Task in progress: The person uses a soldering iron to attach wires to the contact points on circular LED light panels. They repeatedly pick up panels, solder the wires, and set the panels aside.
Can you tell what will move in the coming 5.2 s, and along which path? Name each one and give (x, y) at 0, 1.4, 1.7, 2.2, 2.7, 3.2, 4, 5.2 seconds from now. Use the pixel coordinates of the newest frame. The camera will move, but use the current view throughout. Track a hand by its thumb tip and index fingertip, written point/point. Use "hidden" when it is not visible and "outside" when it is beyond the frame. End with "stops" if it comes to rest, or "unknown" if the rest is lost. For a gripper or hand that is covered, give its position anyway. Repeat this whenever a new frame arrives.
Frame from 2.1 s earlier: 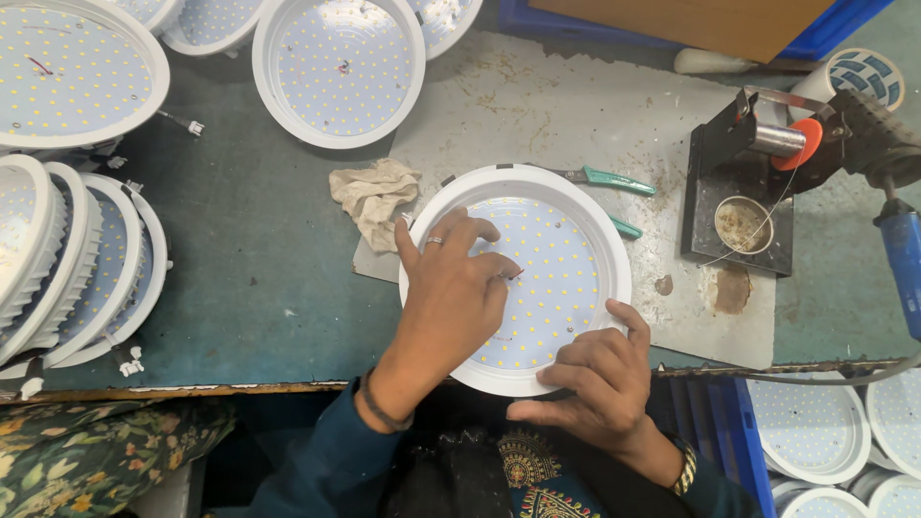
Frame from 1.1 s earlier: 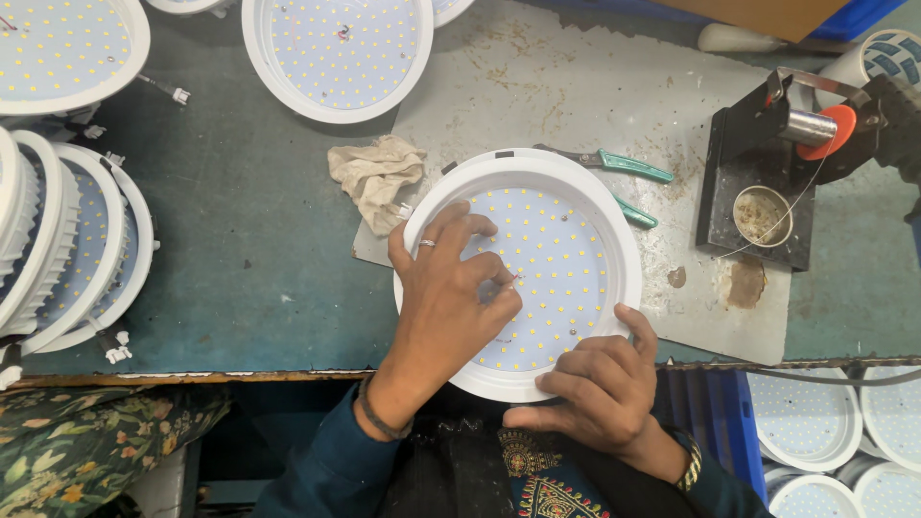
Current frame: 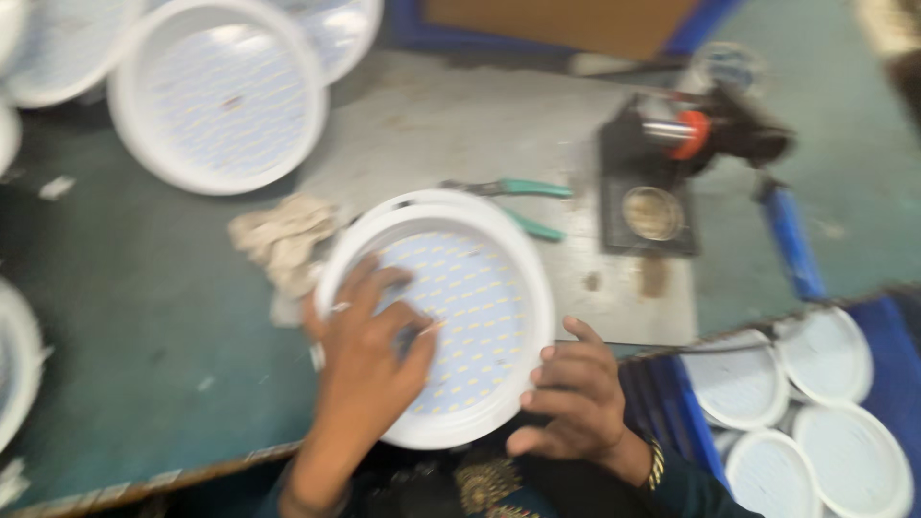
blue-handled soldering iron: (777, 209) (777, 209) (777, 209) (777, 209) (777, 209) (860, 257) (797, 364) (765, 341)
round white LED panel: (436, 325) (430, 319) (432, 315) (432, 319) (435, 321) (436, 322) (440, 329) (464, 342)
short piece of solder wire: hidden hidden (584, 272) (588, 277) (592, 282) (596, 288) hidden hidden
left hand: (432, 333)/(424, 331) (433, 333)/(425, 331) (433, 329)/(426, 329) (433, 335)/(426, 331) (434, 336)/(427, 334) (432, 335)/(422, 336) (441, 339)/(432, 338) (456, 359)/(446, 357)
right hand: (508, 453)/(529, 398) (659, 224)/(671, 193) (592, 276)/(586, 260) (597, 310)/(577, 291) (741, 249)/(812, 231) (897, 262)/(875, 239) (836, 353)/(805, 352) (809, 340)/(773, 344)

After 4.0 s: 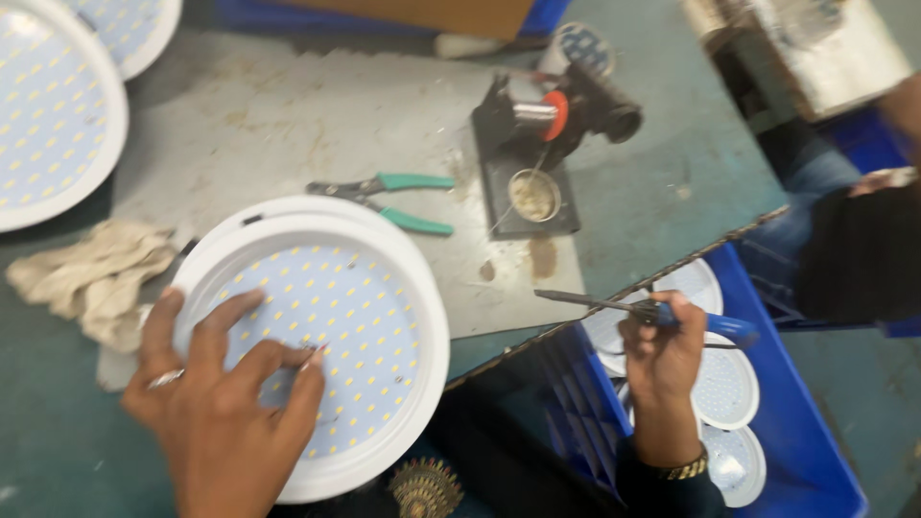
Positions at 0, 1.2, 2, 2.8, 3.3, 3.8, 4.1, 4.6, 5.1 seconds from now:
blue-handled soldering iron: (655, 312) (603, 319) (497, 348) (496, 356) (493, 364) (492, 366) (502, 359) (496, 361) (423, 317)
round white LED panel: (308, 354) (336, 365) (329, 368) (327, 369) (326, 370) (326, 368) (325, 367) (326, 368) (328, 374)
left hand: (311, 366)/(299, 367) (331, 387)/(318, 387) (323, 387)/(312, 390) (319, 385)/(312, 383) (320, 384)/(311, 383) (321, 384)/(312, 383) (320, 383)/(311, 382) (319, 382)/(311, 383) (298, 417)/(293, 398)
right hand: (680, 299)/(659, 302) (658, 298)/(632, 305) (522, 319)/(512, 316) (524, 331)/(518, 322) (521, 338)/(517, 325) (517, 336)/(510, 327) (535, 336)/(528, 324) (528, 334)/(525, 321) (467, 346)/(455, 274)

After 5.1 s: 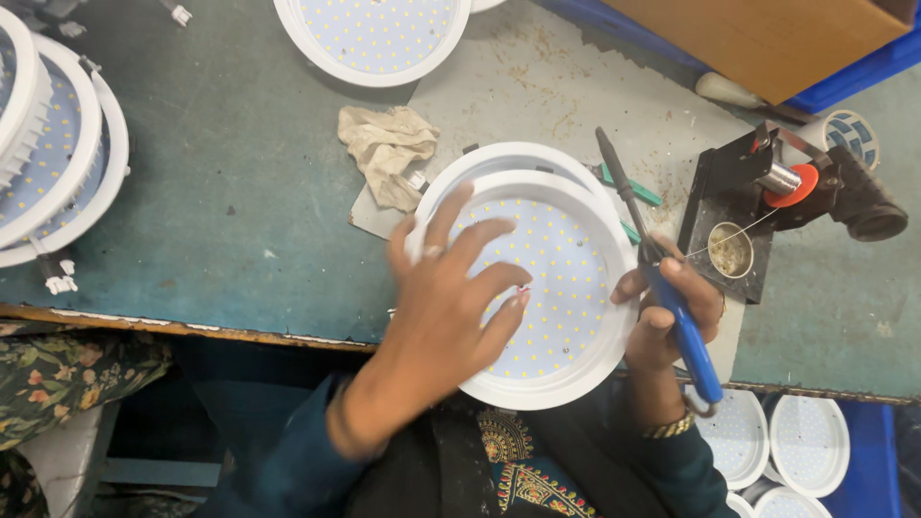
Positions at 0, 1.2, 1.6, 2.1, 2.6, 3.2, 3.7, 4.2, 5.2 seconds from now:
blue-handled soldering iron: (658, 276) (667, 307) (641, 330) (634, 327) (629, 323) (630, 319) (630, 324) (636, 320) (712, 331)
round white LED panel: (521, 289) (570, 239) (552, 257) (552, 252) stops
left hand: (516, 301)/(520, 285) (543, 273)/(557, 255) (539, 270)/(549, 266) (547, 268)/(548, 257) (542, 264)/(542, 253) (544, 263)/(539, 255) (544, 262)/(531, 259) (543, 260)/(536, 258) (540, 255)/(534, 253)
right hand: (661, 325)/(674, 263) (635, 366)/(659, 326) (604, 390)/(636, 354) (601, 385)/(624, 346) (599, 379)/(624, 342) (599, 378)/(625, 341) (597, 379)/(623, 345) (608, 375)/(630, 337) (730, 333)/(717, 317)

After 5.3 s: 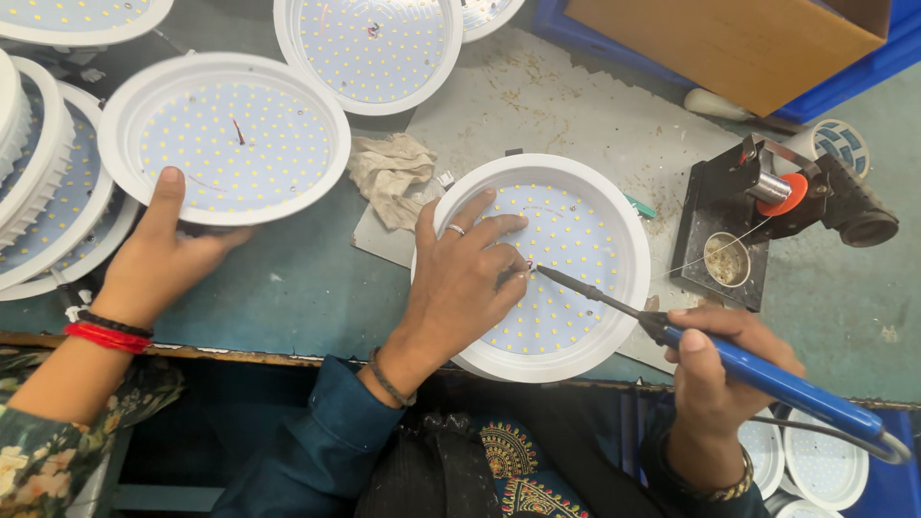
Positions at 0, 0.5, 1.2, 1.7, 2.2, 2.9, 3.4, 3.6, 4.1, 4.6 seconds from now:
blue-handled soldering iron: (685, 340) (682, 341) (681, 338) (680, 336) (689, 337) (748, 317) (761, 318) (756, 321) (733, 332) (670, 334)
round white LED panel: (531, 268) (527, 267) (527, 264) (524, 264) (522, 263) (543, 264) (485, 180) (379, 37) outside hidden
left hand: (522, 277)/(517, 275) (521, 279)/(516, 273) (521, 274)/(514, 272) (518, 273)/(512, 271) (516, 272)/(510, 271) (492, 198)/(478, 166) (396, 119)/(378, 59) (265, 33)/outside outside (496, 32)/(485, 29)
right hand: (694, 334)/(685, 321) (692, 334)/(688, 325) (688, 328)/(680, 315) (695, 329)/(680, 316) (710, 332)/(691, 318) (758, 360)/(764, 314) (769, 367)/(775, 320) (766, 366)/(771, 321) (742, 386)/(743, 338) (660, 373)/(679, 333)

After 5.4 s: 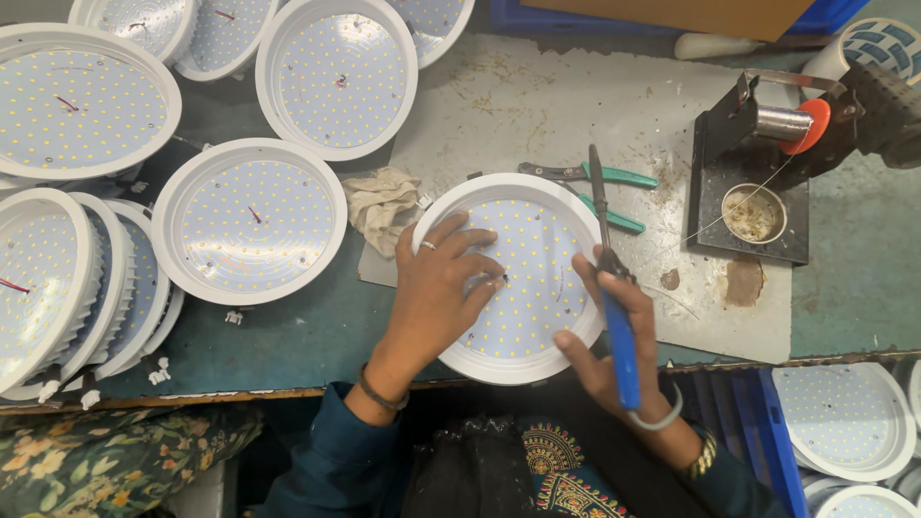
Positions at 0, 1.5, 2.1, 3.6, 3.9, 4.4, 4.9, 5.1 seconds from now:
blue-handled soldering iron: (612, 281) (634, 240) (634, 241) (634, 245) (644, 247) (701, 311) (683, 355) (668, 357)
round white LED panel: (508, 279) (492, 318) (497, 319) (497, 319) (495, 318) (494, 323) (488, 322) (487, 323)
left hand: (498, 284)/(496, 278) (473, 327)/(476, 303) (493, 314)/(489, 306) (492, 333)/(485, 335) (489, 330)/(486, 332) (488, 334)/(485, 334) stops
right hand: (563, 333)/(603, 283) (571, 285)/(622, 227) (573, 287)/(623, 230) (572, 288)/(623, 232) (587, 289)/(640, 241) (717, 341)/(731, 291) (706, 356)/(732, 332) (679, 358)/(684, 334)

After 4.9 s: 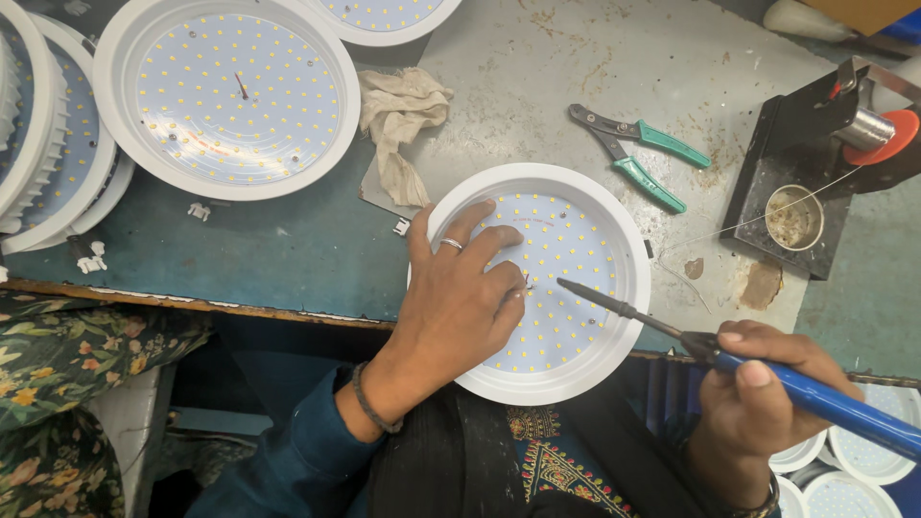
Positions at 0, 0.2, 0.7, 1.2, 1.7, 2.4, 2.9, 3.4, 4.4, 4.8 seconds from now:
blue-handled soldering iron: (727, 360) (715, 361) (696, 362) (710, 366) (705, 360) (696, 361) (710, 362) (700, 358) (694, 237) (665, 302)
left hand: (519, 297)/(511, 292) (518, 298)/(509, 291) (517, 301)/(508, 288) (517, 298)/(508, 284) (521, 297)/(510, 284) (518, 296)/(510, 282) (519, 298)/(510, 284) (512, 290)/(512, 281) (579, 196)/(629, 167) (505, 300)/(514, 290)
right hand: (758, 368)/(790, 349) (731, 366)/(739, 340) (695, 362)/(686, 343) (718, 371)/(714, 347) (718, 363)/(704, 341) (705, 364)/(695, 341) (727, 365)/(728, 343) (719, 361)/(705, 343) (625, 287)/(695, 238) (598, 345)/(659, 309)

